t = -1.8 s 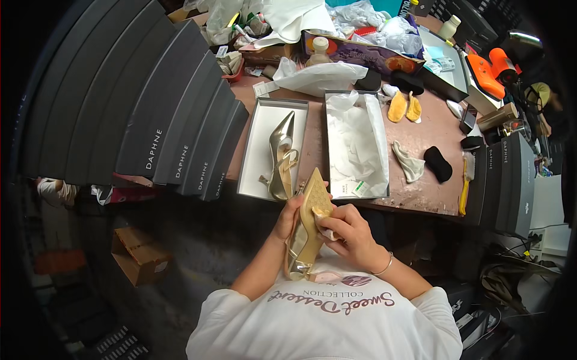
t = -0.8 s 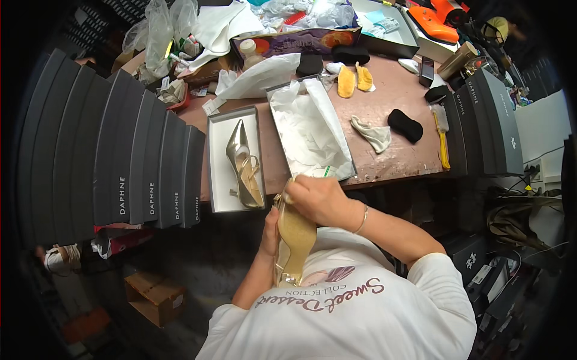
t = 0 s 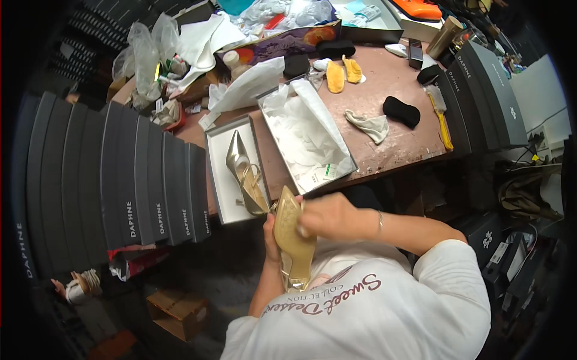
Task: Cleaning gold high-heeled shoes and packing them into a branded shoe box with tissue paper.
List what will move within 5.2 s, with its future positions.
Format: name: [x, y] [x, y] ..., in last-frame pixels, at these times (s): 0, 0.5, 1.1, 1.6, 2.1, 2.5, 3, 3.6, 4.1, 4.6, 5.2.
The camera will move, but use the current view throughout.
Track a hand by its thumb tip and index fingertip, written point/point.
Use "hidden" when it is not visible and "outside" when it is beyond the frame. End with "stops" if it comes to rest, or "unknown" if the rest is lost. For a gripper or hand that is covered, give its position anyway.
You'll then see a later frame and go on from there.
gold high-heeled shoe: [294, 239] [299, 241] [292, 233] [297, 237] [295, 248] [279, 221] [286, 221] [285, 219] [287, 175] [307, 169] [316, 187]
gold high-heeled shoe: [246, 174] [246, 174] [246, 174] [246, 174] [246, 174] [246, 174] [246, 174] [246, 174] [246, 174] [239, 174] [281, 214]
small yellow-stained rag: [304, 227] [289, 209] [298, 255] [315, 248] [293, 238] [320, 165] [300, 221] [340, 102] [329, 96] stops
left hand: [264, 210]/[298, 198] [269, 208]/[301, 200] [266, 207]/[298, 195] [270, 210]/[305, 198] [269, 210]/[301, 200] [243, 196]/[269, 178] [249, 200]/[274, 180] [244, 196]/[274, 173] [236, 168]/[238, 162] [240, 188]/[219, 173] [280, 212]/[302, 226]
right hand: [310, 229]/[311, 224] [297, 214]/[298, 206] [307, 255]/[308, 250] [322, 253]/[324, 249] [299, 234]/[299, 229] [324, 148]/[318, 160] [311, 233]/[296, 228] [340, 117]/[337, 95] [302, 219]/[290, 203] [318, 205]/[311, 193] [330, 228]/[319, 212]

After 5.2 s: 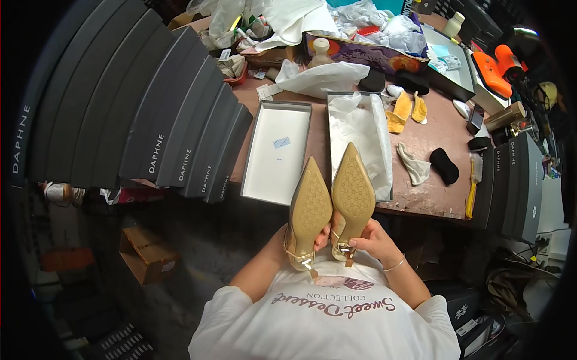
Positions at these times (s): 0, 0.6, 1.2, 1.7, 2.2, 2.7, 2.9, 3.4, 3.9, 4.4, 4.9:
gold high-heeled shoe: [352, 202] [343, 196] [276, 249] [270, 273] [284, 282] [300, 248] [311, 238] [302, 224] [275, 247] [249, 262] [245, 266]
gold high-heeled shoe: [308, 212] [291, 190] [280, 129] stops
left hand: [309, 210]/[323, 231] [288, 187]/[301, 196] [234, 226]/[273, 209] [238, 278]/[263, 243] [275, 270]/[292, 252] [287, 241]/[288, 234] [296, 236]/[282, 225] [293, 219]/[286, 209] [272, 243]/[246, 236] [236, 270]/[245, 252] [237, 272]/[244, 259]
right hand: [348, 244]/[343, 225] [342, 235]/[339, 220] [294, 274]/[299, 262] [295, 286]/[280, 289] [310, 289]/[293, 293] [319, 255]/[306, 258] [331, 244]/[324, 240] [304, 234]/[307, 221] [279, 255]/[276, 242] [252, 261]/[256, 258] [254, 239]/[259, 242]

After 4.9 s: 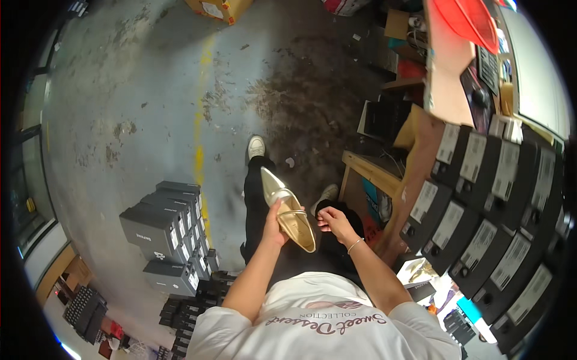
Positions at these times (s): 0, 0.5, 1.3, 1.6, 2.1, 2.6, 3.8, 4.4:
gold high-heeled shoe: [288, 210] [263, 184] [299, 181] [332, 227] [370, 304] [377, 330] [375, 335] [376, 323]
long yellow-stained rag: [409, 314] [409, 314] [409, 314] [409, 314] [409, 314] [409, 314] [386, 336] [389, 334]
small white shoe insert: [290, 162] [290, 162] [319, 169] [332, 229] hidden hidden hidden hidden
left hand: [275, 199]/[293, 200] [261, 180]/[260, 179] [298, 190]/[295, 171] [329, 238]/[329, 210] [363, 311]/[375, 289] [389, 333]/[407, 310] [401, 331]/[387, 327] [404, 315]/[391, 317]
right hand: [321, 211]/[318, 215] [283, 182]/[285, 176] [317, 172]/[321, 164] [338, 234]/[342, 229] [381, 299]/[399, 298] [386, 328]/[401, 328] [383, 339]/[387, 337] [391, 335]/[395, 329]

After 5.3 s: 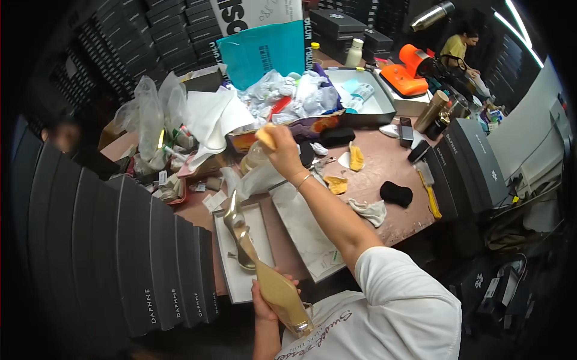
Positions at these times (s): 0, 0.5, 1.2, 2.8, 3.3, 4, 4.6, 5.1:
gold high-heeled shoe: [281, 297] [284, 299] [317, 314] [303, 321] [310, 318] [312, 229] [323, 249] [323, 249]
gold high-heeled shoe: [240, 231] [240, 231] [240, 231] [240, 231] [240, 231] [236, 224] [308, 303] [329, 318]
long yellow-stained rag: [266, 138] [248, 150] [322, 298] [314, 317] [311, 293] [352, 240] [302, 248] [307, 277]
left hand: [250, 279]/[277, 269] [250, 279]/[277, 270] [290, 290]/[313, 275] [272, 300]/[300, 284] [280, 296]/[309, 284] [246, 227]/[222, 218] [311, 300]/[323, 303] [328, 316]/[323, 286]
right hand: [264, 142]/[268, 128] [250, 155]/[252, 141] [325, 300]/[327, 296] [313, 304]/[313, 300] [325, 314]/[324, 311] [343, 220]/[338, 228] [301, 242]/[298, 245] [304, 273]/[307, 266]

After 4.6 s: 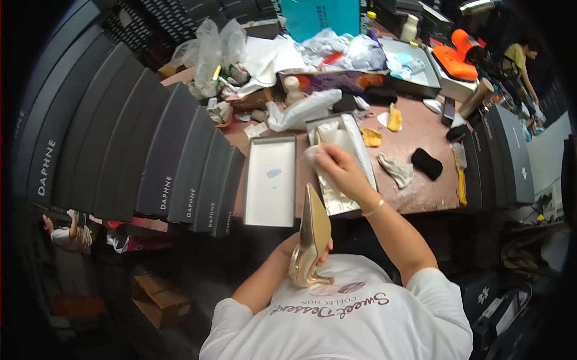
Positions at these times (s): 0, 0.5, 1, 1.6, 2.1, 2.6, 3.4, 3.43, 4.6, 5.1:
gold high-heeled shoe: [330, 180] [330, 180] [330, 180] [330, 180] [330, 180] [330, 180] [318, 145] [313, 150] [302, 211] [281, 254]
gold high-heeled shoe: [312, 237] [325, 251] [320, 251] [308, 247] [306, 245] [311, 246] [270, 173] stops
long yellow-stained rag: [314, 157] [314, 193] [320, 211] [320, 249] [365, 183] [318, 188] [393, 125] stops
left hand: [315, 231]/[327, 241] [324, 242]/[329, 218] [307, 225]/[332, 228] [289, 220]/[317, 216] [286, 223]/[316, 212] [290, 227]/[326, 224] [298, 185]/[282, 163] [304, 186]/[290, 163] [290, 227]/[309, 217] [302, 217]/[320, 218]
right hand: [317, 161]/[315, 166] [315, 199]/[320, 196] [325, 237]/[327, 232] [328, 245]/[331, 241] [366, 188]/[368, 188] [330, 186]/[336, 184] [331, 194]/[334, 179] [329, 201]/[329, 185] [327, 221]/[317, 207] [314, 240]/[303, 222]

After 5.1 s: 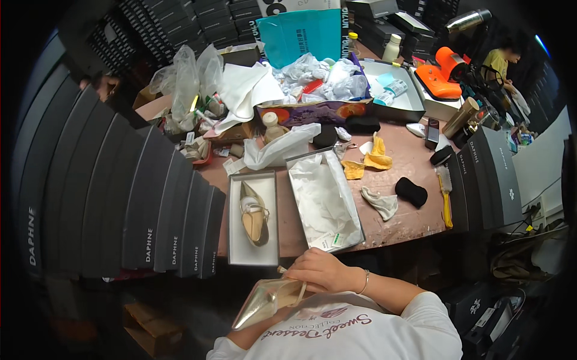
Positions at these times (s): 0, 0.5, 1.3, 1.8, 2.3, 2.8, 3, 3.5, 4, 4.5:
gold high-heeled shoe: [269, 301] [277, 269] [311, 290] [319, 288] [325, 286] [312, 288] [311, 287] [310, 281] [305, 283] [304, 286]
white cloth: [380, 202] [367, 192] [356, 279] [369, 288] [364, 287] [349, 280] [315, 212] [274, 122] [289, 108] [276, 125]
left hand: [286, 257]/[304, 258] [284, 234]/[306, 237] [308, 286]/[316, 281] [313, 285]/[321, 281] [319, 284]/[326, 280] [297, 281]/[311, 275] [300, 278]/[312, 274] [303, 280]/[317, 277] [297, 281]/[312, 280] [297, 290]/[312, 289]
right hand: [300, 285]/[288, 271] [366, 195]/[369, 189] [335, 302]/[330, 298] [343, 306]/[338, 301] [340, 305]/[338, 300] [343, 264]/[339, 260] [307, 190]/[304, 183] [274, 115]/[272, 111] [288, 114]/[293, 105] [278, 127]/[279, 116]

